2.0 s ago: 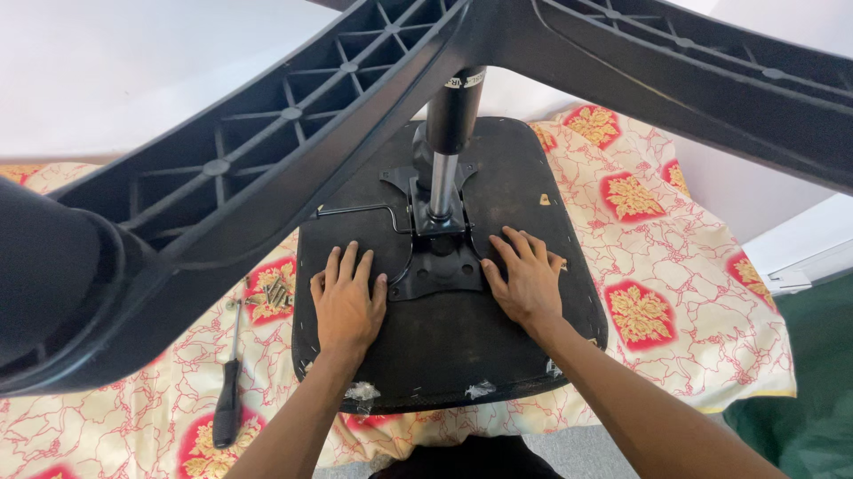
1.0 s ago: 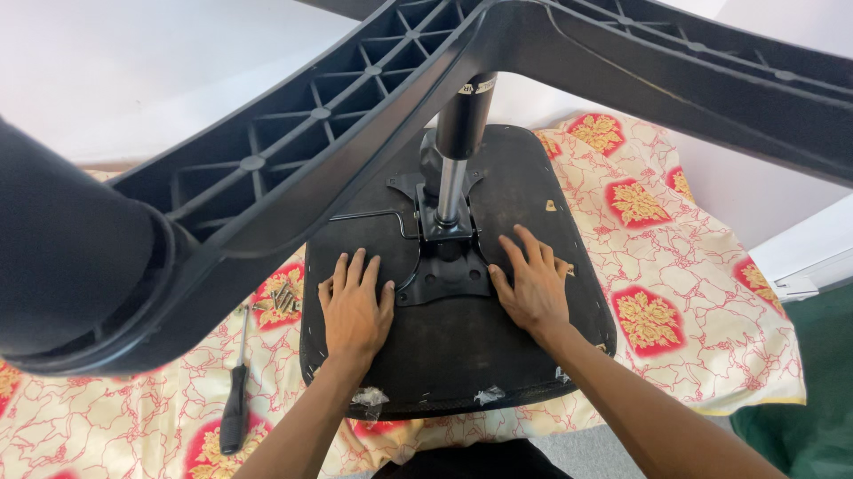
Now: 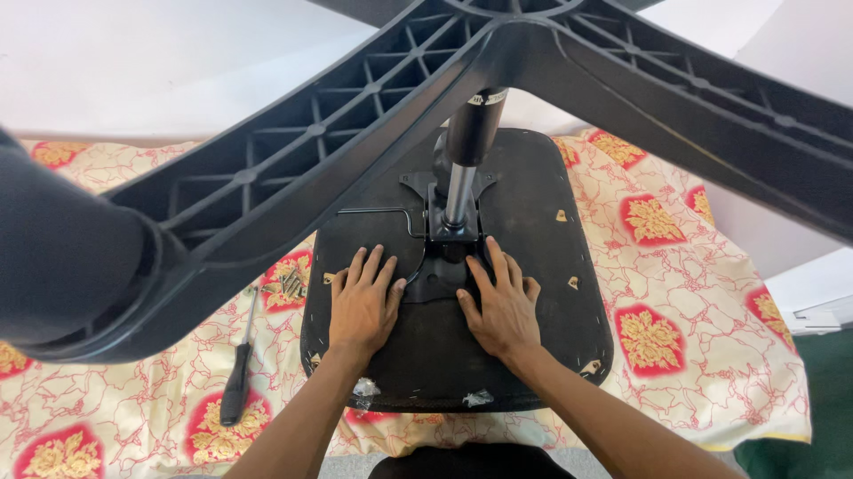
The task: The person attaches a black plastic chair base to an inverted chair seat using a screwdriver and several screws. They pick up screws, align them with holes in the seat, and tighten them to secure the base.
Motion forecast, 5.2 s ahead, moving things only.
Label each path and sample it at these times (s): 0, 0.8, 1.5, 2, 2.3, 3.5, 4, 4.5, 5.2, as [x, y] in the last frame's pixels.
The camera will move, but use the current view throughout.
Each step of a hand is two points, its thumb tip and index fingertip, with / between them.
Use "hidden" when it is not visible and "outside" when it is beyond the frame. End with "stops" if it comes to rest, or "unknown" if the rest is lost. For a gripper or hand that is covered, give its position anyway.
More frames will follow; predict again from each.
black star-shaped chair base: [514, 32] [514, 32] [510, 21] [507, 27] [501, 29] [466, 53] stops
left hand: [402, 281]/[392, 258] [405, 283]/[392, 260] [409, 286]/[392, 243] [407, 290]/[395, 259] [409, 298]/[404, 269] [339, 316]/[326, 277] [274, 314]/[272, 301] [283, 310]/[272, 290] [318, 283]/[314, 277]
right hand: [460, 292]/[471, 258] [459, 305]/[464, 261] [383, 240]/[449, 154] [359, 224]/[404, 157] [347, 223]/[387, 144] [355, 317]/[365, 295] [362, 319]/[367, 294] [354, 314]/[353, 288] [351, 315]/[347, 287]

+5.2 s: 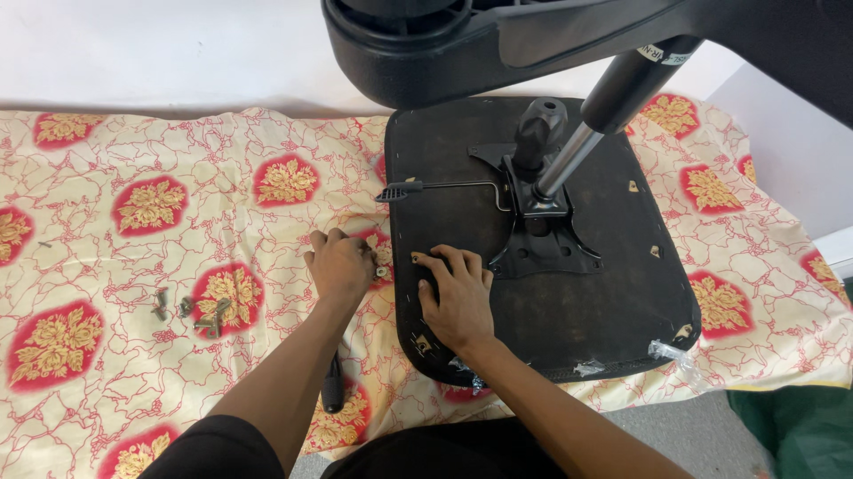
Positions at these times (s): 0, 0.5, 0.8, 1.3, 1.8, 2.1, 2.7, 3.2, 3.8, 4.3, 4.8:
small metal screw: hidden [368, 239] [417, 262] [418, 304] [415, 342] [413, 335] [421, 341] [420, 340] stops
left hand: [370, 255]/[364, 249] [374, 236]/[375, 228] [419, 267]/[421, 256] [416, 324]/[409, 297] [419, 346]/[418, 334] [422, 345]/[414, 340] [409, 346]/[417, 335] [410, 347]/[418, 335] [414, 342]/[419, 327] [407, 344]/[409, 338] [412, 341]/[419, 330]
right hand: [424, 285]/[418, 257] [429, 262]/[431, 239] [419, 265]/[427, 252] [421, 310]/[422, 302] [420, 351]/[422, 343] [415, 345]/[420, 336] [405, 347]/[426, 343] [404, 351]/[433, 348] [411, 343]/[425, 339] [412, 352]/[416, 337] [405, 342]/[420, 336]

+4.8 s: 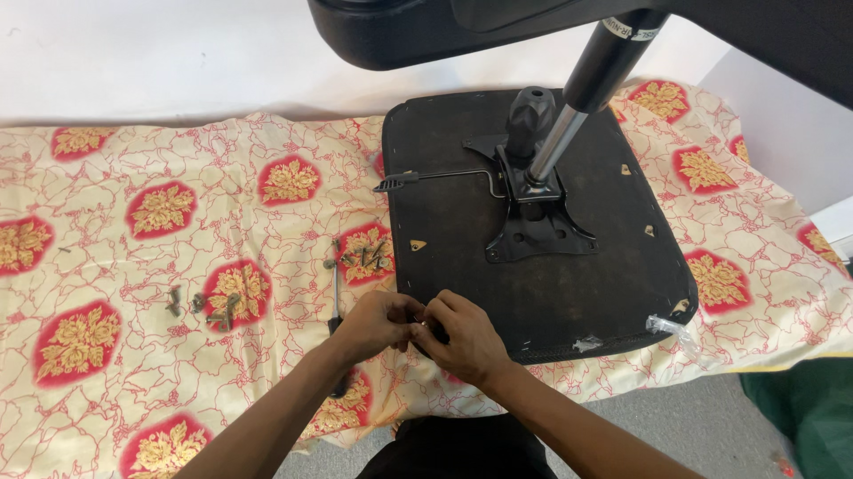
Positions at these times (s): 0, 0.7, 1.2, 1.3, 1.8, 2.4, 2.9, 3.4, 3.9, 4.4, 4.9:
black-handled screwdriver: [336, 323] [336, 323] [336, 323] [336, 323] [337, 321] [355, 294] [409, 266] [494, 214] [474, 263] [456, 285] [446, 282]
left hand: [419, 330]/[425, 320] [418, 330]/[424, 321] [416, 332]/[426, 318] [407, 336]/[415, 315] [355, 324]/[335, 294] [358, 275]/[353, 270] [402, 239]/[403, 239] [465, 337]/[454, 302] [437, 325]/[424, 309] [435, 326]/[430, 318] [434, 326]/[433, 317]
right hand: [411, 329]/[426, 323] [417, 326]/[426, 320] [405, 331]/[434, 330] [406, 332]/[437, 331] [422, 310]/[441, 320] [427, 319]/[428, 278] [408, 300]/[420, 257] [496, 215]/[506, 201] [476, 240]/[481, 226] [446, 268]/[454, 248] [425, 280]/[442, 235]

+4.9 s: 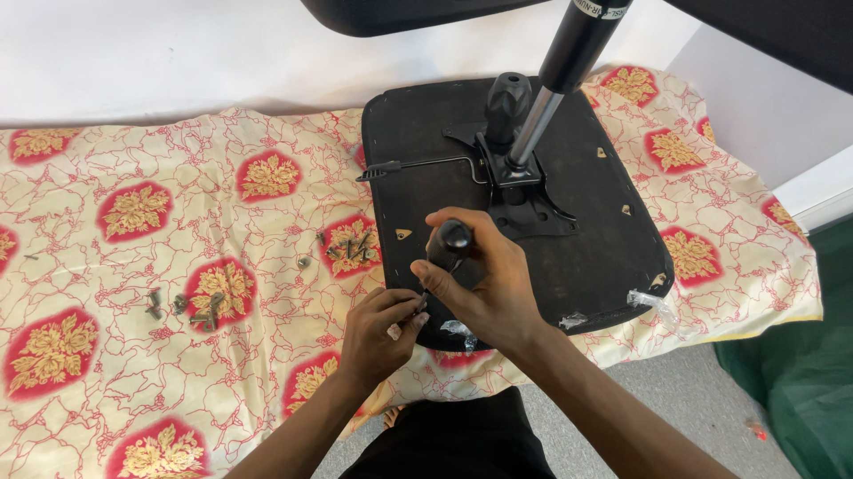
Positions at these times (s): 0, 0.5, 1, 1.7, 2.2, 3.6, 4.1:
black-handled screwdriver: [440, 263] [433, 270] [441, 267] [422, 267] [429, 258] [442, 262] [442, 268]
right hand: [415, 266]/[432, 221] [411, 282]/[410, 233] [413, 275]/[439, 227] [394, 279]/[425, 228] [414, 271]/[409, 218] [412, 272]/[421, 229] [403, 290]/[436, 238]

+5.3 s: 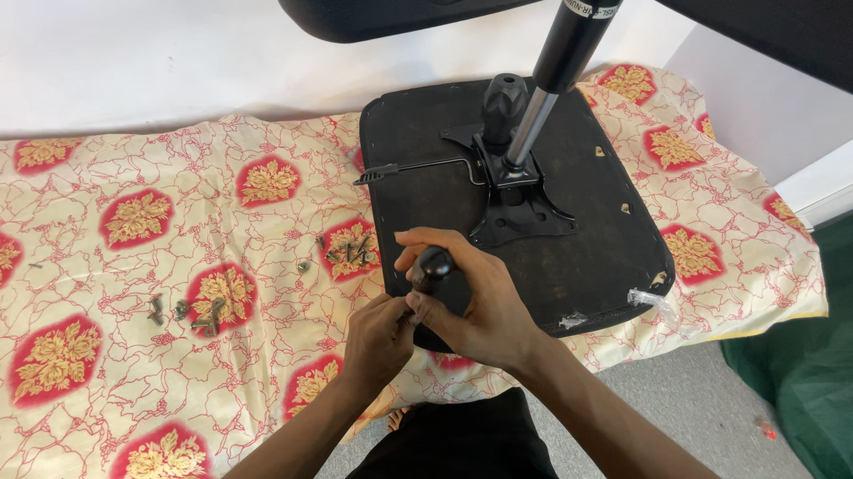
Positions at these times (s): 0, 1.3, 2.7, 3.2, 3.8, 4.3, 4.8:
black-handled screwdriver: [426, 277] [426, 274] [428, 278] [426, 268] [417, 267] [428, 259] [416, 263]
left hand: [417, 311]/[410, 313] [422, 311]/[418, 307] [422, 312]/[421, 305] [425, 315]/[411, 309] [425, 316]/[419, 308] [425, 311]/[417, 303] [433, 321]/[417, 310]

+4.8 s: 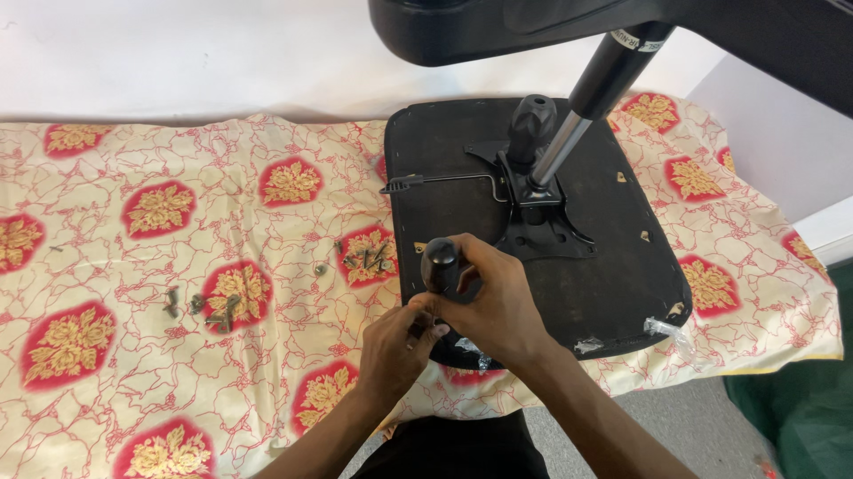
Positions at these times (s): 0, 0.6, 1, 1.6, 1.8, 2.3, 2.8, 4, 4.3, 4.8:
black-handled screwdriver: [439, 273] [424, 267] [423, 283] [435, 275] [450, 274] [421, 277] [456, 285] [436, 272] [443, 276] [426, 284]
right hand: [416, 302]/[431, 263] [426, 292]/[416, 243] [409, 309]/[431, 280] [414, 305]/[431, 262] [408, 293]/[436, 263] [411, 305]/[428, 264] [408, 300]/[456, 285] [421, 302]/[428, 275] [412, 301]/[434, 271] [419, 307]/[415, 251]

